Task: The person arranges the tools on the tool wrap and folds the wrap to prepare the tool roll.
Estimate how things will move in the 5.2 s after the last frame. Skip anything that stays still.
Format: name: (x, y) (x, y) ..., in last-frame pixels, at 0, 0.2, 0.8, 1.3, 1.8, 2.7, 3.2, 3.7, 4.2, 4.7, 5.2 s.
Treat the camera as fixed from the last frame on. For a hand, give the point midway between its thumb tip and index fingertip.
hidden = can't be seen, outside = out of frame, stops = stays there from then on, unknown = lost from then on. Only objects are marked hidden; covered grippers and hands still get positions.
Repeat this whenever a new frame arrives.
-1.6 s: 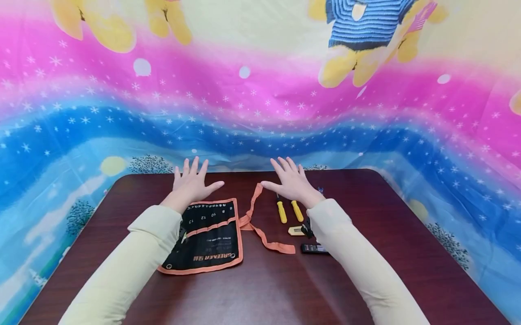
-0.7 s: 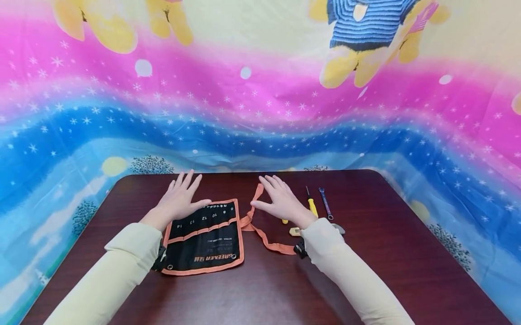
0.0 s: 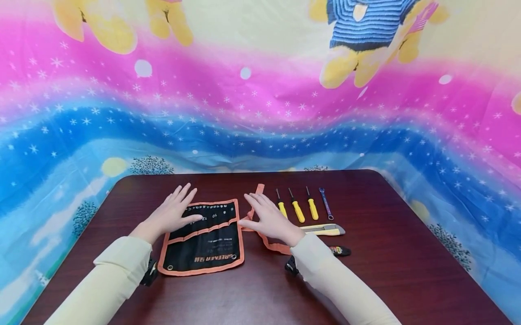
black tool wrap with orange trim: (204, 237) (204, 237) (204, 237) (204, 237) (204, 239) (205, 242) (207, 246) (209, 244) (214, 241) (219, 237) (222, 234)
right hand: (244, 209) (239, 215) (228, 238) (232, 250) (233, 253) (233, 242) (231, 241) (236, 236) (244, 232) (245, 234) (249, 232)

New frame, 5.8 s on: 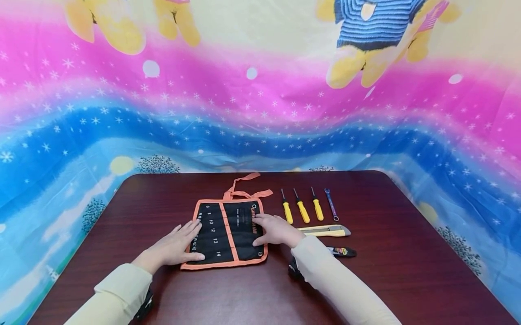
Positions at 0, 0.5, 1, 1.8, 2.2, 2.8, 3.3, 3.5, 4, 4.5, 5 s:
flat black blade case: (339, 252) (339, 252) (339, 252) (339, 252) (339, 252) (325, 252) (325, 253) (325, 253) (318, 245) (294, 241) (273, 243)
right hand: (254, 232) (268, 217) (285, 212) (320, 230) (330, 243) (334, 255) (334, 255) (334, 255) (327, 247) (304, 243) (282, 242)

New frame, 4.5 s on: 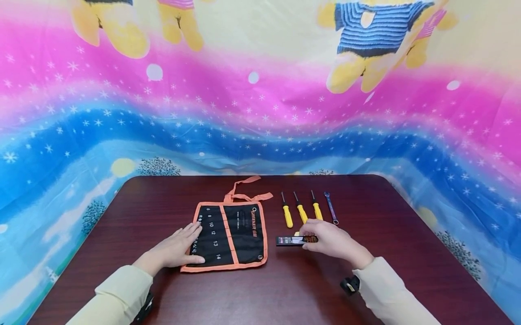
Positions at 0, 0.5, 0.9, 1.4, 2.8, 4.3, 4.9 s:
flat black blade case: (297, 240) (275, 241) (266, 246) (258, 253) (246, 255) stops
right hand: (304, 245) (283, 245) (272, 250) (265, 255) (243, 259) (242, 259) (262, 233)

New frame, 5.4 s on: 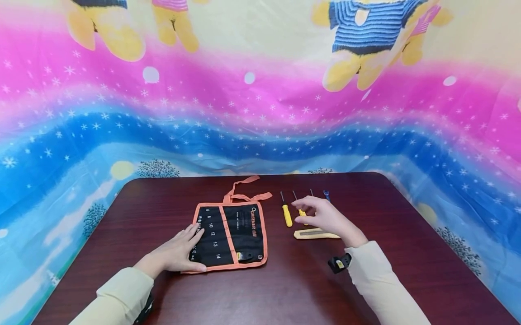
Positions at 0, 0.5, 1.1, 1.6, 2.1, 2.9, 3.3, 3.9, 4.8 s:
yellow utility knife: (317, 234) (317, 234) (317, 234) (320, 234) (318, 235) (281, 235) (270, 239) (257, 239) (249, 241)
right hand: (296, 214) (327, 212) (336, 229) (335, 233) (334, 235) (299, 234) (286, 236) (273, 236) (258, 243)

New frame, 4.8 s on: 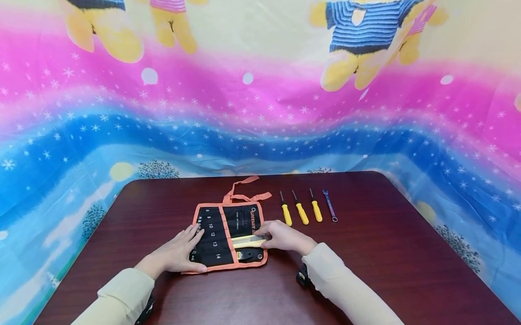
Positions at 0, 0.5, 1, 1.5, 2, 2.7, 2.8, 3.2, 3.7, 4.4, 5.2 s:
right hand: (258, 243) (249, 243) (245, 244) (257, 219) (294, 184) (327, 192) (330, 195) (333, 204) (334, 210) (339, 217) (342, 214)

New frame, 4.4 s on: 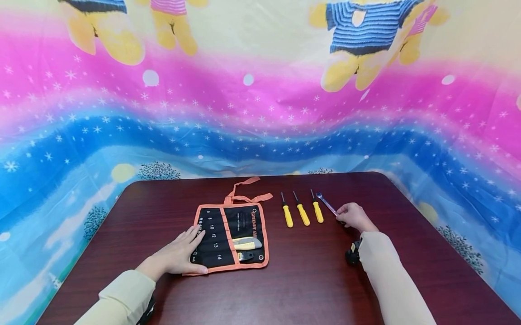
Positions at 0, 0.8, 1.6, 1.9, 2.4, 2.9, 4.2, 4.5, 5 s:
metal wrench: (329, 206) (330, 204) (315, 193) (302, 191) (282, 197) (267, 211) (250, 232) (247, 232) (243, 233)
right hand: (340, 218) (343, 215) (330, 202) (318, 199) (299, 204) (284, 214) (266, 229) (265, 229) (257, 230)

